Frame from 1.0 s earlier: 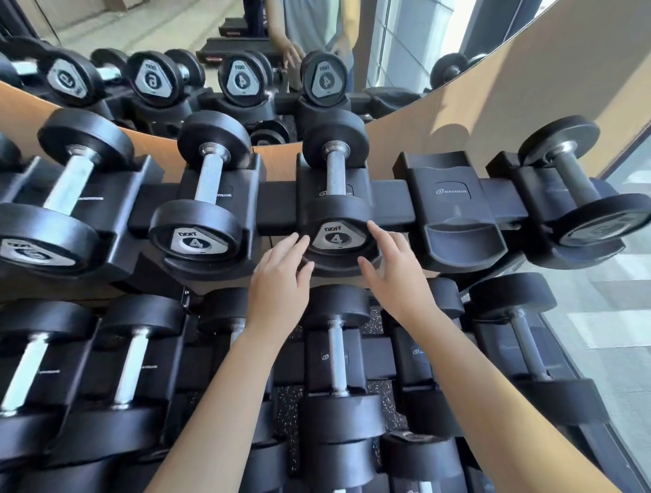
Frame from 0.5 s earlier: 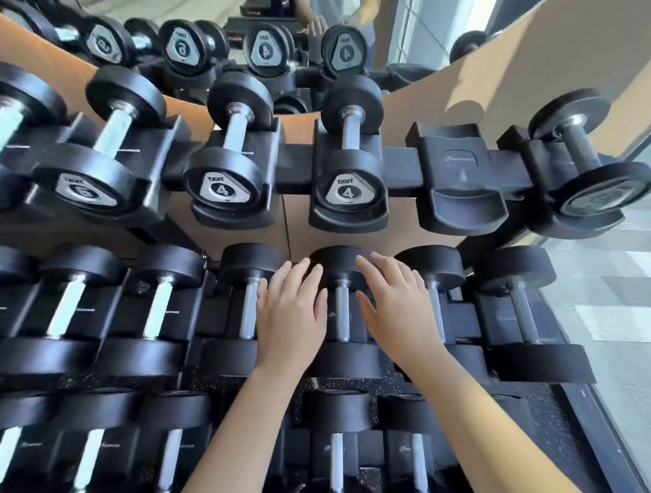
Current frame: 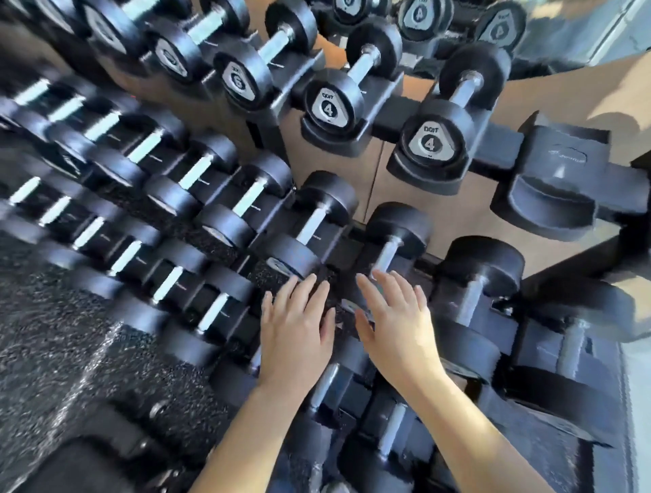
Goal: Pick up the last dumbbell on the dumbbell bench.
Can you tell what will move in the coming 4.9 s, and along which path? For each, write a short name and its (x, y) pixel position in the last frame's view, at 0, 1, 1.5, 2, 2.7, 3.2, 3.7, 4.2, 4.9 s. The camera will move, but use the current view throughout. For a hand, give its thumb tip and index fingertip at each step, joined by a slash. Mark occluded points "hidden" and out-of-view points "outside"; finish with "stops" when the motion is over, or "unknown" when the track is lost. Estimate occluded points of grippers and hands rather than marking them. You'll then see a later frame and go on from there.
left hand: (328, 315)/(322, 288) outside unknown
right hand: (363, 320)/(367, 284) outside unknown

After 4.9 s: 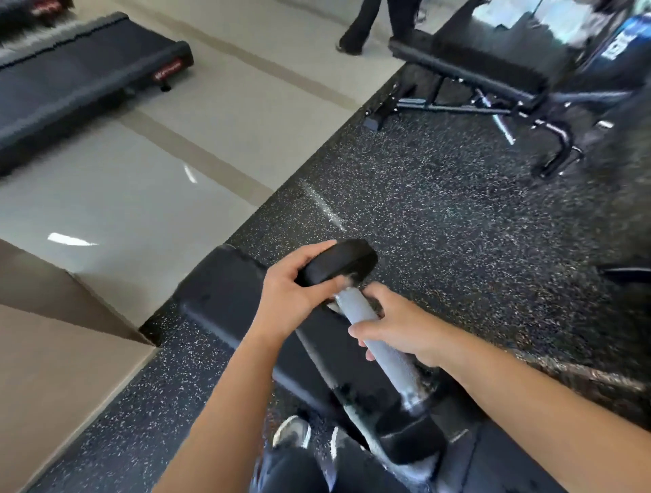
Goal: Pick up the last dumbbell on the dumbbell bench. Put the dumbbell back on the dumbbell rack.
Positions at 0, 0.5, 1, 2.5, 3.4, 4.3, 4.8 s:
black dumbbell with chrome handle: (377, 344) (461, 420) outside hidden hidden hidden hidden
left hand: (354, 283)/(342, 243) (496, 340)/(545, 302) outside unknown
right hand: (349, 329)/(350, 303) (442, 392)/(466, 358) outside unknown

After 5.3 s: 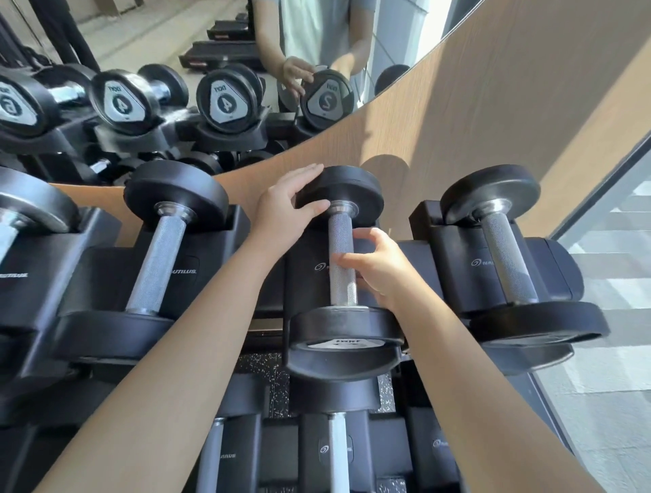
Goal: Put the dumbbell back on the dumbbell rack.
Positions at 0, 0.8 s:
left hand: (324, 203)/(322, 166) (316, 335)/(318, 299)
right hand: (330, 256)/(346, 232) (366, 338)/(365, 306)

